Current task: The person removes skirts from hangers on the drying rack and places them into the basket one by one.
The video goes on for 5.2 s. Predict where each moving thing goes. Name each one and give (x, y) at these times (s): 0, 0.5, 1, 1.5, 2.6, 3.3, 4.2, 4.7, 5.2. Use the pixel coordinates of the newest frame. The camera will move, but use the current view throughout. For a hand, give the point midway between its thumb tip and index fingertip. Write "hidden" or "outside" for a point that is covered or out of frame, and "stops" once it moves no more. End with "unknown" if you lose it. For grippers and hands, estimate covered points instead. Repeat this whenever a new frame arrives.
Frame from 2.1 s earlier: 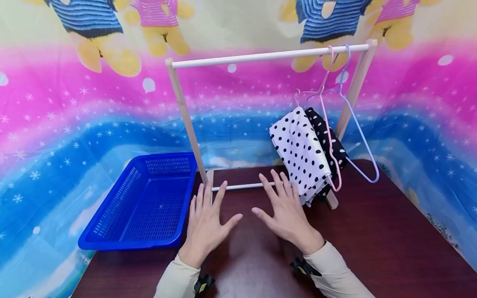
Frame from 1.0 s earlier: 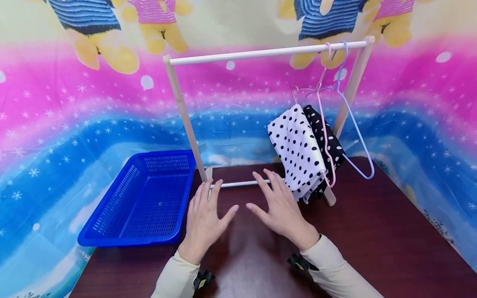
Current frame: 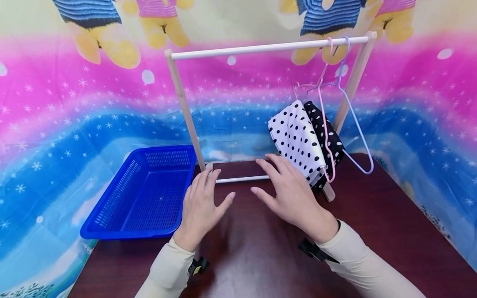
left hand: (228, 182) (230, 178) (230, 176) (233, 175) (237, 176) (240, 179) (243, 182) stops
right hand: (257, 175) (266, 163) (285, 148) (295, 138) (314, 118) (321, 115) (329, 112) stops

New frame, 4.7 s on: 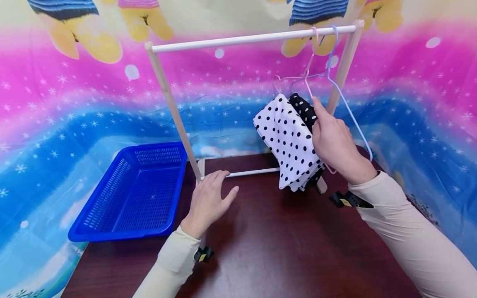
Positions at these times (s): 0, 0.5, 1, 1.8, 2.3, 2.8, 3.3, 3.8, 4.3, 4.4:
pink clothes hanger: (309, 92) (307, 92) (303, 93) (296, 92) (293, 92) (291, 92) (289, 93) (286, 93) (282, 93) (281, 94)
white skirt with black polka dots: (287, 141) (284, 141) (281, 141) (275, 141) (274, 140) (274, 140) (270, 141) (267, 140) (264, 141) (263, 140)
right hand: (318, 106) (315, 106) (312, 107) (305, 107) (303, 107) (300, 108) (297, 107) (294, 107) (291, 108) (289, 108)

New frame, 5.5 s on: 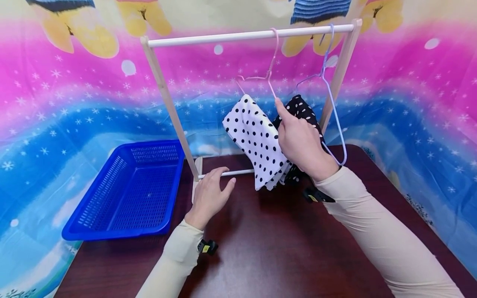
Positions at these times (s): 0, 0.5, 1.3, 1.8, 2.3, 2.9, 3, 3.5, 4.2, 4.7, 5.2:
pink clothes hanger: (272, 92) (268, 93) (259, 93) stops
white skirt with black polka dots: (256, 141) (251, 141) (244, 141) (244, 142) (243, 141) (243, 142) (243, 142) (243, 142) (242, 142) stops
left hand: (234, 174) (234, 174) (233, 174) (236, 175) (238, 172) (239, 169) (239, 168) (242, 168) (241, 164) (239, 161) (233, 161)
right hand: (281, 108) (276, 108) (268, 109) (267, 108) (266, 109) (266, 109) (266, 109) (266, 109) (267, 109) (270, 109) (272, 109)

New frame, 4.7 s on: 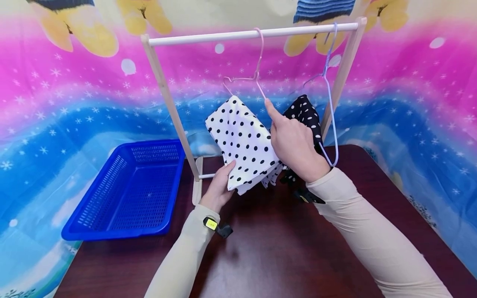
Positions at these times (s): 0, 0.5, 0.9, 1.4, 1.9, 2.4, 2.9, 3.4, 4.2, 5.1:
white skirt with black polka dots: (243, 143) (241, 144) (237, 145) (236, 146) (234, 147) (232, 148) (231, 148) (229, 148) (233, 151) (237, 155)
left hand: (240, 161) (234, 162) (230, 163) (228, 164) (225, 165) (222, 166) (220, 167) (218, 168) (221, 170) (223, 175)

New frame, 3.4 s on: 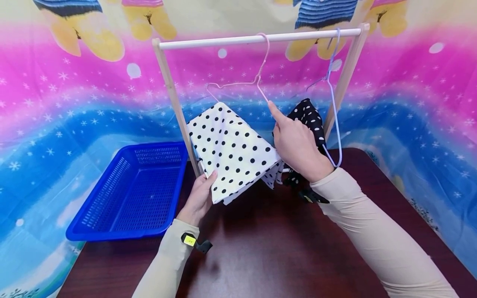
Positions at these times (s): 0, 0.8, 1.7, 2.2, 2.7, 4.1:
white skirt with black polka dots: (231, 151) (235, 153) (239, 157) (241, 158) (240, 157) (242, 162)
left hand: (221, 170) (223, 172) (225, 177) (227, 178) (224, 177) (226, 184)

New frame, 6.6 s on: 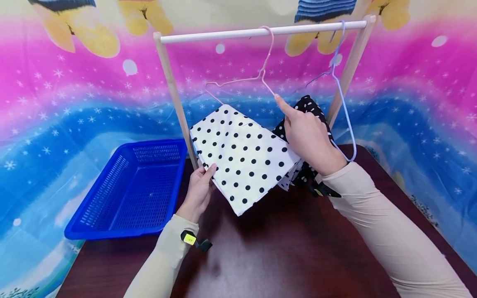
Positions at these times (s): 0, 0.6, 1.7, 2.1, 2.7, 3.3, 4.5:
white skirt with black polka dots: (242, 156) (241, 161) (239, 164) (238, 166) (236, 165) (233, 165) (234, 168)
left hand: (218, 163) (217, 172) (207, 176) (206, 181) (202, 179) (198, 178) (197, 184)

